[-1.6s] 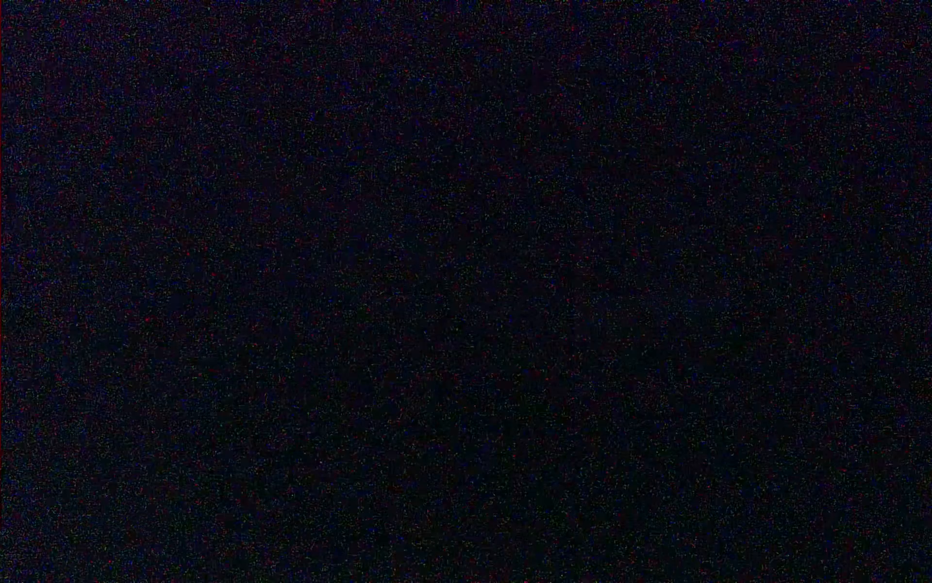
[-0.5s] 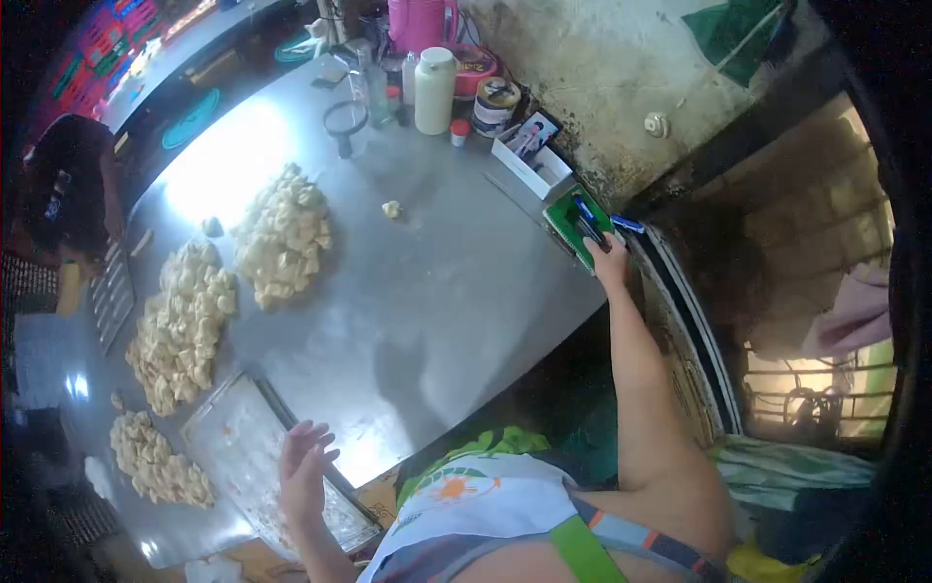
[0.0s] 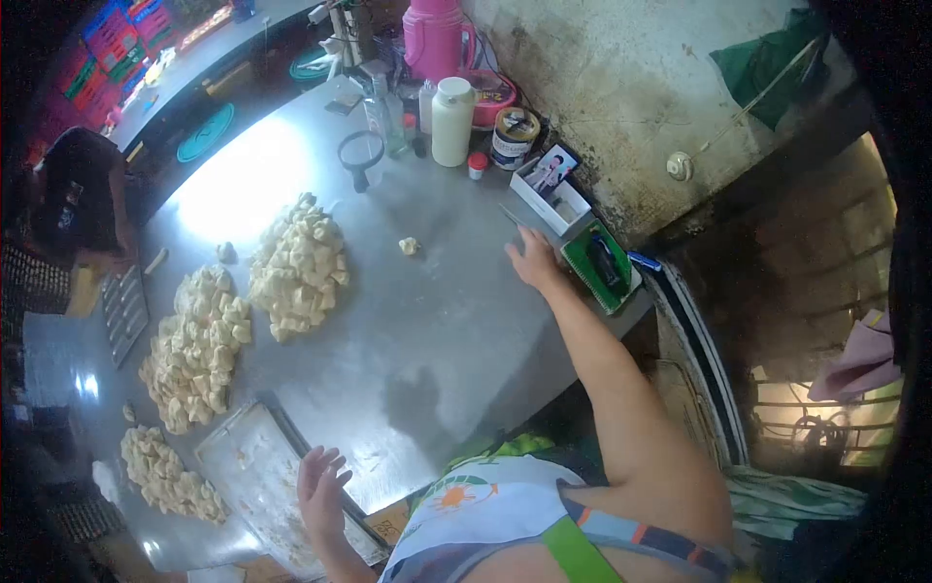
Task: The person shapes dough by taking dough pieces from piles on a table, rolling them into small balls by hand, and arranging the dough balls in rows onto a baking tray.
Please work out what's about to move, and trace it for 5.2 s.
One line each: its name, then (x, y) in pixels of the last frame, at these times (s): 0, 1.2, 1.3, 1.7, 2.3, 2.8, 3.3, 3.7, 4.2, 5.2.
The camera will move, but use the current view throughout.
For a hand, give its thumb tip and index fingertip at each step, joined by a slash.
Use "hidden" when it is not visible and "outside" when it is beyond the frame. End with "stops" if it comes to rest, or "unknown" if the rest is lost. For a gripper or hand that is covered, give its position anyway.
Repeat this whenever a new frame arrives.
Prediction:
flat metal baking tray: (274, 488) (274, 488) (274, 488) (274, 488) (274, 488) (271, 502) (242, 505) stops
pile of large dough pieces: (169, 475) (169, 475) (169, 475) (169, 475) (169, 475) (169, 475) (167, 474) (149, 481) (149, 463) (145, 461)
left hand: (331, 468)/(321, 449) (325, 455)/(316, 438) (328, 456)/(319, 438) (332, 484)/(324, 468) (298, 548)/(289, 536) (253, 565)/(234, 553) (200, 514)/(174, 498) (150, 513)/(141, 496) (124, 492)/(109, 476) (130, 487)/(118, 472)
right hand: (512, 245)/(523, 227) (504, 197)/(524, 184) (504, 199)/(524, 187) (478, 229)/(487, 209) (317, 488)/(301, 471) (265, 545)/(235, 525) (213, 518)/(178, 488) (156, 518)/(137, 487) (119, 476)/(101, 443) (135, 499)/(120, 480)

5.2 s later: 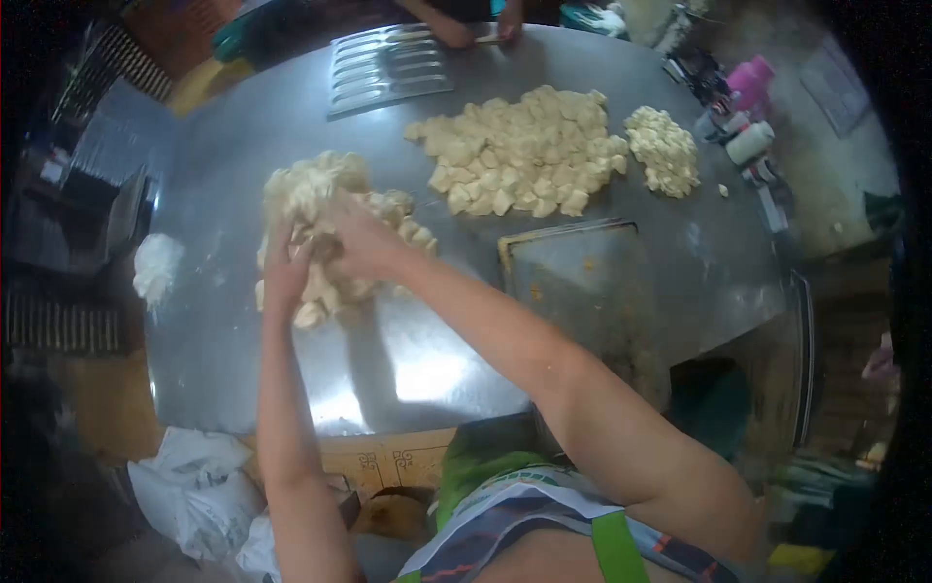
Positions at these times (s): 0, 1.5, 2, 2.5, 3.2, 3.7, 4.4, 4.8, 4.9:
flat metal baking tray: (585, 318) (521, 358) (528, 346) (535, 327) stops
small dough ball: hidden hidden hidden (701, 197) (691, 291) hidden hidden hidden hidden
left hand: (309, 246)/(291, 214) (452, 376)/(439, 372) (516, 352)/(484, 342) (660, 297)/(658, 268) (655, 234)/(646, 224) (646, 267)/(642, 257) (645, 302)/(645, 288) (649, 291)/(647, 281) (641, 297)/(641, 287)
right hand: (332, 261)/(326, 213) (586, 341)/(594, 325) (654, 310)/(665, 273) (704, 203)/(705, 195) (694, 293)/(694, 288) (668, 271)/(666, 266) (670, 303)/(665, 294) (660, 285)/(655, 279) (671, 289)/(665, 280)

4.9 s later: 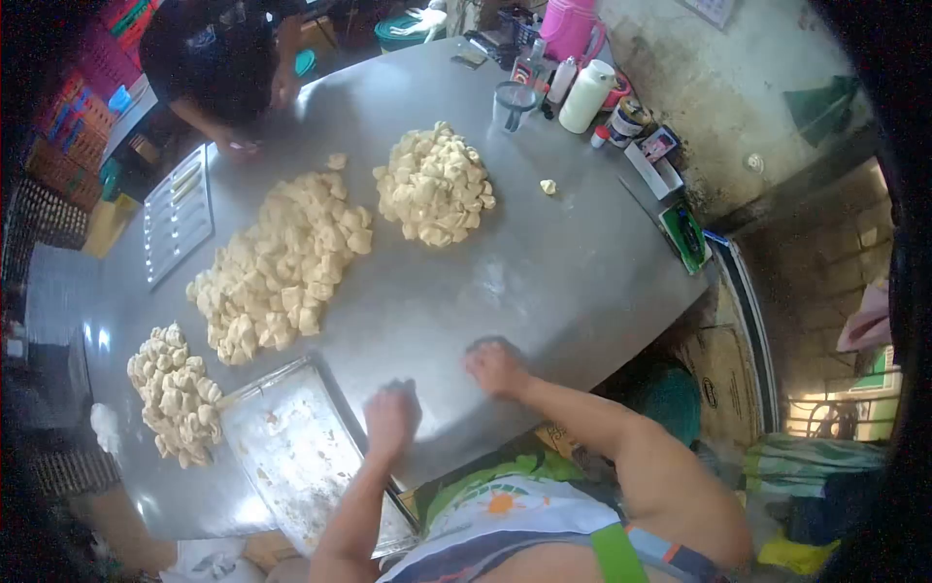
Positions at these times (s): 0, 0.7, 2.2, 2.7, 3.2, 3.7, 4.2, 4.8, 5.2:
small dough ball: (548, 187) (548, 187) (549, 186) (499, 327) hidden hidden hidden hidden hidden
left hand: (408, 398)/(406, 386) (415, 366)/(411, 355) (425, 305)/(420, 290) (429, 251)/(424, 238) (405, 424)/(395, 411) (390, 396)/(385, 388) (387, 391)/(378, 378) (392, 368)/(390, 364) (386, 371)/(380, 363)
right hand: (461, 368)/(454, 357) (433, 352)/(430, 343) (531, 198)/(533, 194) (501, 326)/(498, 321) (511, 386)/(505, 373) (501, 368)/(491, 356) (484, 360)/(476, 345) (458, 350)/(454, 340) (451, 342)/(445, 331)

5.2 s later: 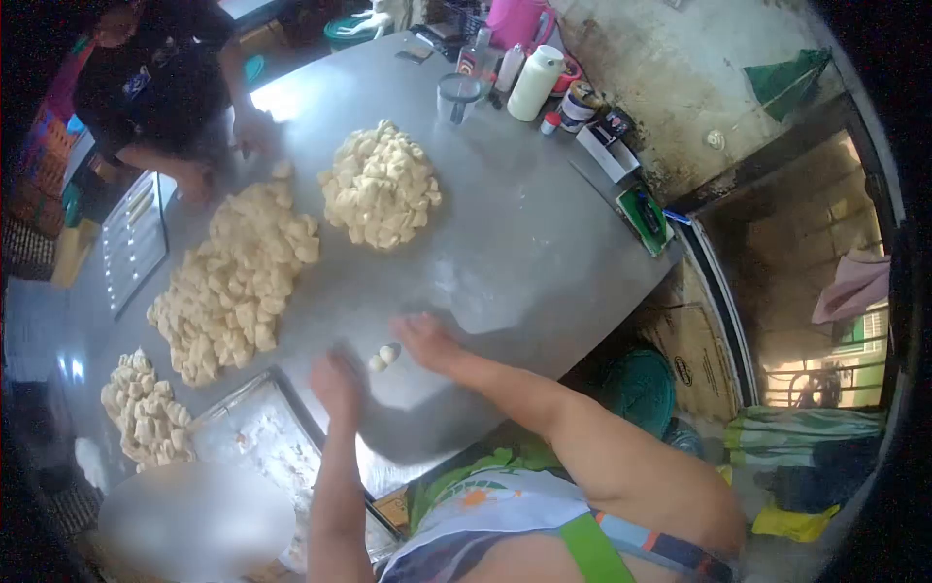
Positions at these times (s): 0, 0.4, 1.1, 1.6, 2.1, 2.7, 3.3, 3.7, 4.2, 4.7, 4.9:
small dough ball: hidden hidden (378, 348) (397, 340) stops
left hand: (345, 380)/(339, 372) (326, 356)/(323, 354) (375, 367)/(362, 344) (371, 317)/(356, 292) (328, 275)/(328, 260) (375, 380)/(368, 375) (381, 416)/(374, 404) (366, 378)/(362, 375) (371, 393)/(368, 386) (363, 400)/(361, 394) (334, 353)/(329, 349)
right hand: (406, 345)/(399, 335) (395, 304)/(393, 294) (385, 361)/(374, 348) (393, 274)/(391, 264) (427, 247)/(433, 239) (446, 355)/(443, 348) (442, 373)/(438, 365) (424, 343)/(424, 337) (430, 356)/(428, 348) (444, 356)/(439, 344) (412, 309)/(411, 302)

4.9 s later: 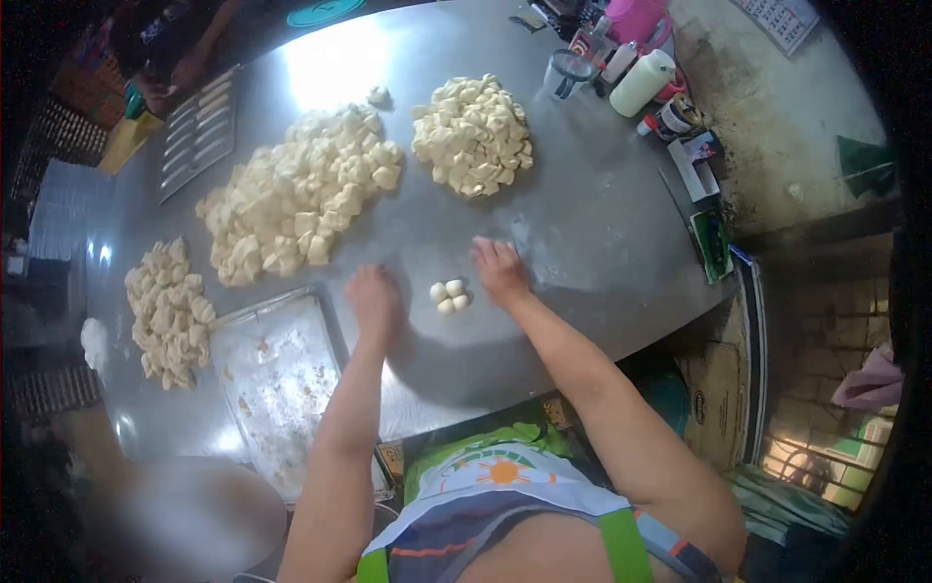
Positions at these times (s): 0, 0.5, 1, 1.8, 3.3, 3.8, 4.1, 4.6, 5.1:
small dough ball: hidden (466, 257) (452, 272) stops
small dough ball: hidden hidden hidden hidden (482, 283) (444, 255) stops
left hand: (388, 284)/(383, 279) (420, 280)/(415, 265) (443, 147)/(447, 126) (408, 325)/(405, 309) (403, 290)/(401, 289) (431, 257)/(427, 242) (462, 143)/(462, 130) (400, 332)/(394, 321) (409, 353)/(407, 343)
right hand: (479, 261)/(479, 254) (468, 269)/(467, 256) (469, 125)/(471, 119) (489, 300)/(489, 295) (479, 280)/(478, 271) (453, 230)/(452, 228) (480, 112)/(485, 103) (540, 330)/(546, 326) (502, 339)/(500, 331)

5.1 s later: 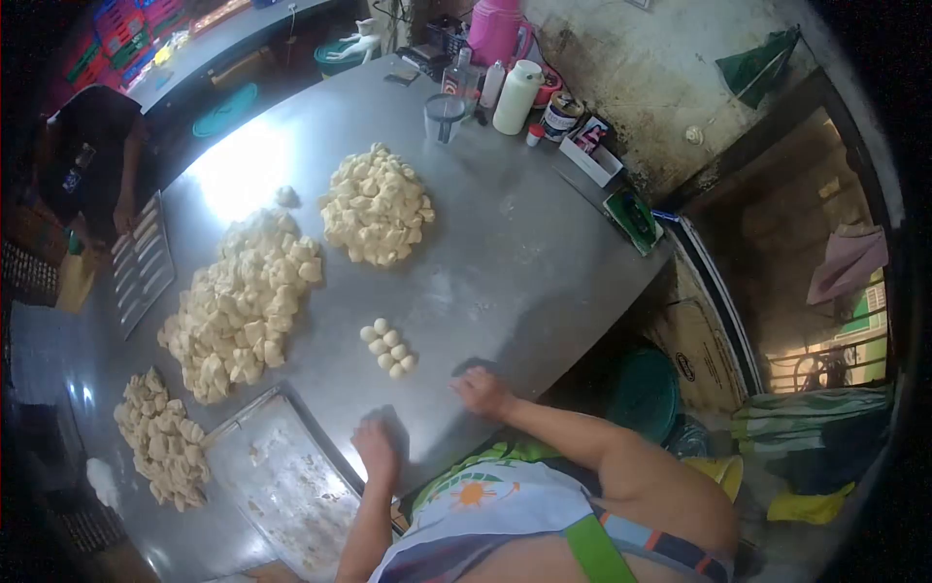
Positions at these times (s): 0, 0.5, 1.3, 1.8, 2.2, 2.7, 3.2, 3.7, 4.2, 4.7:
small dough ball: hidden hidden hidden hidden hidden (489, 370) (462, 383) (453, 371) (444, 357) (434, 342)
left hand: (379, 421)/(375, 413) (367, 411)/(364, 406) (340, 354)/(336, 353) (362, 328)/(353, 316) (352, 208)/(358, 185) (367, 409)/(358, 405) (381, 423)/(374, 412) (376, 411)/(372, 406) (360, 402)/(357, 396) (349, 376)/(347, 370)
right hand: (456, 382)/(453, 376) (449, 367)/(445, 358) (406, 314)/(407, 308) (372, 313)/(370, 299) (373, 201)/(379, 194) (484, 369)/(487, 363) (459, 387)/(453, 377) (453, 366)/(446, 358) (446, 351)/(438, 343) (426, 340)/(422, 332)

